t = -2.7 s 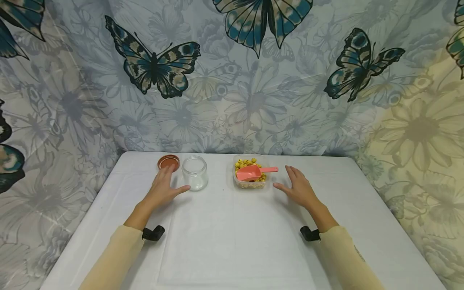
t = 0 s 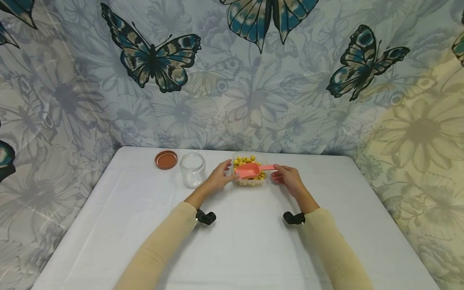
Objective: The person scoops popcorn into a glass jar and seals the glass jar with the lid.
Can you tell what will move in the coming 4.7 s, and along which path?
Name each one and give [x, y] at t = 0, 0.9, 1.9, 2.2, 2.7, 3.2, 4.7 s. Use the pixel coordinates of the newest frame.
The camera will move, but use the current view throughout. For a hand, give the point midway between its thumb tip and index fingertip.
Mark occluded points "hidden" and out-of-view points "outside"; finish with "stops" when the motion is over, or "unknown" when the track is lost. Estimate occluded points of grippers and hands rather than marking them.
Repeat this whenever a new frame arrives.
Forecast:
pink plastic scoop: [253, 170] [265, 162] [262, 163] [262, 165] [261, 169] stops
right hand: [282, 166] [290, 147] [281, 148] [283, 151] [284, 158] [281, 163] [286, 163]

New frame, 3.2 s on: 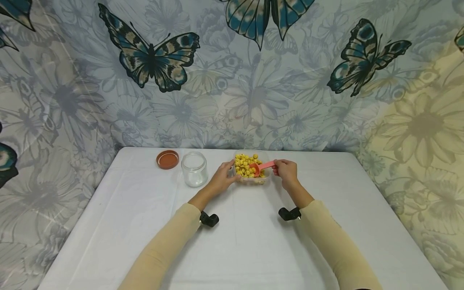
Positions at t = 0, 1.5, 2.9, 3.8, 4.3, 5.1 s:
pink plastic scoop: [260, 168] [262, 167] [262, 163] [262, 160] [258, 155] [248, 146]
left hand: [244, 168] [244, 168] [244, 168] [244, 168] [244, 161] [230, 149]
right hand: [282, 161] [287, 161] [292, 158] [290, 154] [287, 150] [277, 140]

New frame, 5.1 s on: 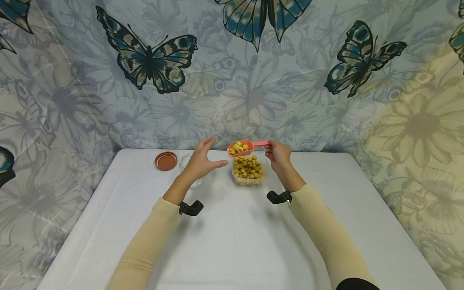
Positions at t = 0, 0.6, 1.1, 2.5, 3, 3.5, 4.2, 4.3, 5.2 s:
pink plastic scoop: [246, 147] [229, 147] [218, 150] [211, 150] [210, 149] [210, 149] [212, 149] [212, 149] [223, 142]
left hand: [228, 150] [210, 149] [198, 158] [195, 166] [195, 166] [195, 166] [195, 166] [195, 166] [196, 157]
right hand: [275, 140] [258, 139] [247, 142] [236, 134] [234, 132] [235, 132] [239, 133] [240, 134] [252, 129]

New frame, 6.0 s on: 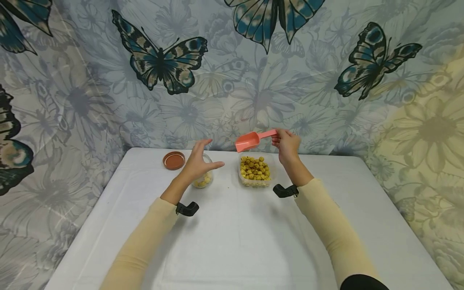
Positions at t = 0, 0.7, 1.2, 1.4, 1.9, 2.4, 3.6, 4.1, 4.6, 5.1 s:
pink plastic scoop: [252, 139] [268, 143] [272, 150] [273, 153] [274, 155] [269, 158] [265, 166] [265, 166] [266, 164] [268, 164]
left hand: [223, 151] [245, 157] [249, 165] [249, 168] [251, 171] stops
right hand: [282, 128] [296, 130] [297, 135] [297, 136] [292, 138] [288, 140] [289, 158] [289, 159] [293, 158] [295, 156]

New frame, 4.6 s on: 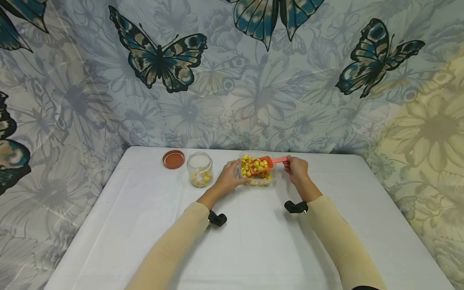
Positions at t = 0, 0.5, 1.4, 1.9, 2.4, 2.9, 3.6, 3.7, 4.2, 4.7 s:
pink plastic scoop: [267, 163] [268, 162] [268, 162] [269, 161] [268, 158] [265, 154] [258, 148] [256, 147] [245, 146] [234, 146]
left hand: [252, 169] [252, 169] [253, 169] [253, 169] [251, 167] [251, 160] [241, 151] [239, 150] [227, 148] [212, 152]
right hand: [293, 157] [296, 155] [297, 154] [296, 154] [296, 151] [293, 146] [286, 140] [285, 140] [273, 138] [263, 137]

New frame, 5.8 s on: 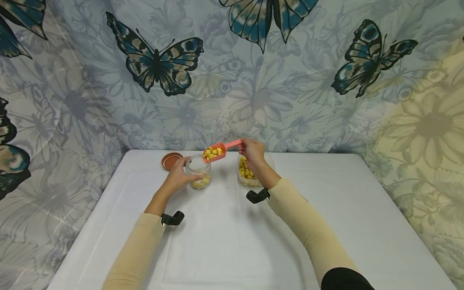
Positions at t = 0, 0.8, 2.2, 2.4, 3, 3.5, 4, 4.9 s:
pink plastic scoop: [220, 151] [215, 148] [215, 150] [215, 149] [215, 151] [216, 150] [219, 147] [235, 143]
left hand: [202, 166] [202, 166] [202, 166] [202, 166] [202, 166] [203, 166] [201, 165] [211, 156]
right hand: [247, 139] [236, 129] [240, 133] [240, 134] [240, 134] [243, 135] [247, 133] [263, 129]

